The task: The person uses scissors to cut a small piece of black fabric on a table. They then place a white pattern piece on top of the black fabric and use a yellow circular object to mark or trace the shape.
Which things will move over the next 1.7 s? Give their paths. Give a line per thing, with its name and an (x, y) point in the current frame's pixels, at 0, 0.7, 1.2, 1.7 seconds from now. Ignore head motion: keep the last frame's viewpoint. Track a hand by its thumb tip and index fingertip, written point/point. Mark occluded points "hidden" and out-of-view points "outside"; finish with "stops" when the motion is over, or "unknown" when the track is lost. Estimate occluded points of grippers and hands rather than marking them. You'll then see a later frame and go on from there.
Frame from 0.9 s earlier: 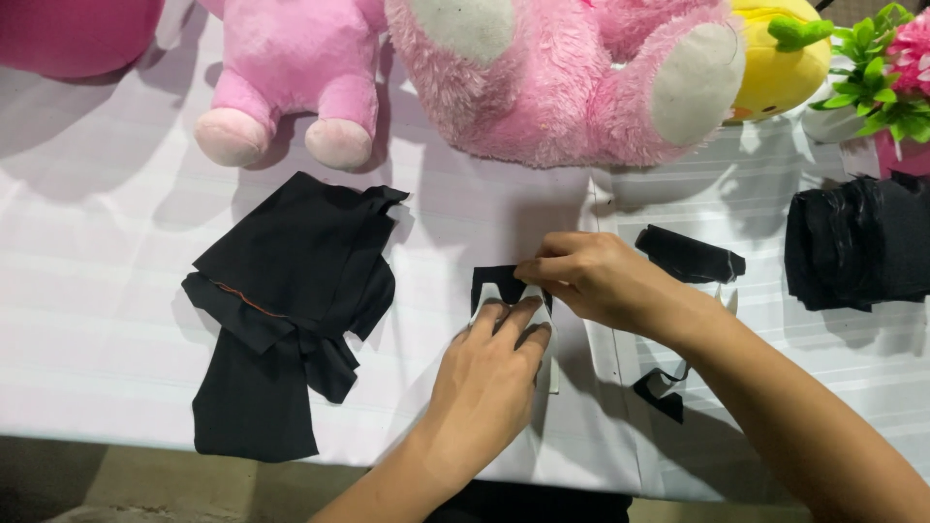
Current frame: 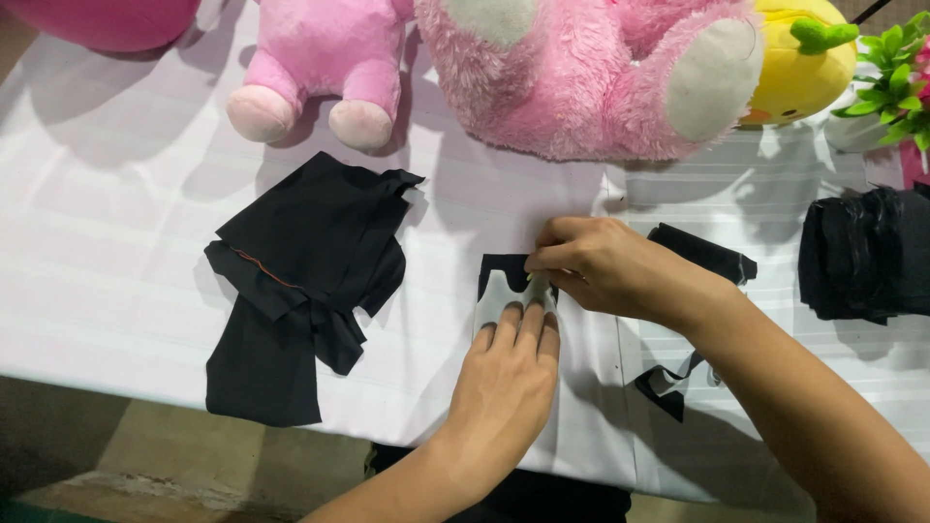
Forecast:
right hand: (543, 274)/(528, 273) (529, 290)/(530, 297) (531, 271)/(531, 272) (535, 279)/(539, 289)

